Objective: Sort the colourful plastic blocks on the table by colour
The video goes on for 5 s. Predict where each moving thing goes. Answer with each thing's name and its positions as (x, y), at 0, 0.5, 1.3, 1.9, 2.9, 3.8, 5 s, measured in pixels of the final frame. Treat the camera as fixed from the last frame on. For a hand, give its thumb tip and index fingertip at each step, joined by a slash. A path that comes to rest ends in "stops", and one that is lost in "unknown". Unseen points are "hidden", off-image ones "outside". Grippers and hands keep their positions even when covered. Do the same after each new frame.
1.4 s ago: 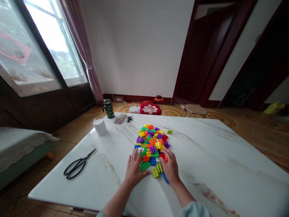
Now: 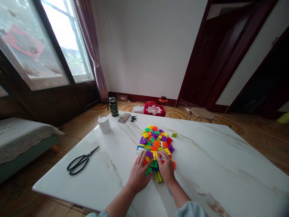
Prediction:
right hand: (159, 156)/(157, 152) (149, 131)/(142, 130) (150, 131)/(147, 129) (180, 143)/(182, 141) (180, 138)/(182, 135) (181, 138)/(178, 133) (177, 146)/(177, 143)

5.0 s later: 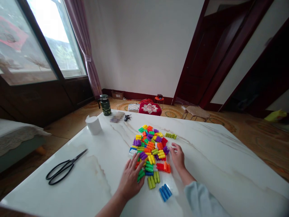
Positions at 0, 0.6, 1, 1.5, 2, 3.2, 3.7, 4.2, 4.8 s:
small orange block: hidden hidden (153, 146) (151, 145) (174, 154) (174, 155) (174, 154) (174, 152) (170, 137)
large blue block: (165, 192) (165, 192) (165, 192) (165, 192) (165, 192) (165, 192) (160, 184) stops
left hand: (140, 174)/(146, 160) (143, 177)/(149, 162) (143, 179)/(148, 161) (143, 178)/(147, 161) (143, 175)/(146, 161) (166, 152)/(165, 143) (159, 183)/(158, 162) stops
right hand: (172, 147)/(172, 144) (157, 164)/(156, 157) (156, 149)/(152, 142) (152, 145)/(151, 143) (178, 157)/(176, 156) (177, 156)/(174, 155) (176, 157)/(176, 154) (176, 154)/(177, 152) (171, 140)/(171, 138)

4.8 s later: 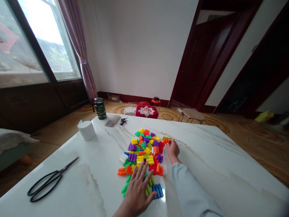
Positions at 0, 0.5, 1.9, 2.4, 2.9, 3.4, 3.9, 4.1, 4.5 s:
red plastic block: (162, 146) (161, 148) hidden (158, 152) (159, 182) (158, 162) (157, 153) (151, 153) (151, 153)
left hand: (155, 193)/(154, 171) (156, 193)/(154, 171) (155, 193)/(154, 171) (154, 189)/(151, 166) (150, 182)/(149, 170) (147, 162)/(145, 165) (150, 176)/(150, 162) (152, 189)/(151, 170) (152, 187)/(151, 170)
right hand: (169, 144)/(169, 141) (163, 147)/(162, 144) unknown

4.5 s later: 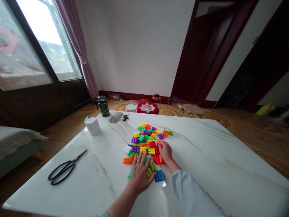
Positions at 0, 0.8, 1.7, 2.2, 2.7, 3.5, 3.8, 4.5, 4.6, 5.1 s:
small orange block: (159, 143) (170, 138) (171, 135) stops
left hand: (154, 173)/(152, 158) (152, 172)/(152, 158) (153, 173)/(152, 158) (153, 173)/(152, 158) (153, 172)/(152, 158) (154, 171)/(150, 158) (152, 165)/(152, 156) (151, 153)/(154, 149) (152, 153)/(156, 150) (152, 155)/(154, 152)
right hand: (160, 145)/(158, 141) (170, 139)/(170, 138) (174, 137)/(175, 135) (172, 137)/(173, 135) (172, 140)/(173, 139) (160, 155)/(160, 150) (158, 155)/(158, 149) (154, 156)/(154, 147) (155, 156)/(154, 148) (159, 155)/(156, 150)

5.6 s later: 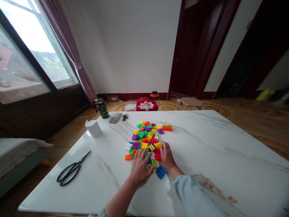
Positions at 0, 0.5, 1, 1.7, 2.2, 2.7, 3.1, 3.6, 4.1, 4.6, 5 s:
small yellow block: (158, 145) (157, 147) (173, 133) (166, 132) (165, 132) stops
left hand: (154, 164)/(153, 153) (156, 172)/(154, 155) (154, 169)/(153, 155) stops
right hand: (161, 147)/(158, 144) (161, 147)/(160, 145) (174, 135)/(174, 135) (169, 133)/(169, 131) (169, 133)/(167, 128) (168, 131)/(164, 130) (167, 130)/(165, 129) (152, 133)/(151, 133) (148, 140)/(145, 139) (145, 146)/(145, 142) (147, 145)/(146, 143)

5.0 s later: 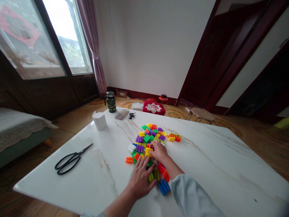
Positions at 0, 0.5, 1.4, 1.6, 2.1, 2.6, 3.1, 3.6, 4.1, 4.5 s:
small yellow block: (149, 151) (148, 151) (155, 171) (157, 172) (163, 153) hidden hidden hidden hidden hidden
small yellow block: hidden hidden hidden hidden hidden hidden (147, 150) (173, 145) (182, 151) (181, 147)
left hand: (156, 180)/(156, 165) (156, 180)/(156, 166) (153, 175)/(153, 168) (154, 175)/(154, 172) (149, 168)/(152, 163) (150, 175)/(153, 161) stops
right hand: (151, 151)/(150, 148) (153, 153)/(148, 146) (154, 173)/(152, 168) (154, 174)/(153, 169) (165, 158)/(163, 150) (149, 152)/(145, 150) (148, 153)/(146, 147) (172, 148)/(169, 142) (183, 153)/(187, 145) (179, 149)/(183, 146)

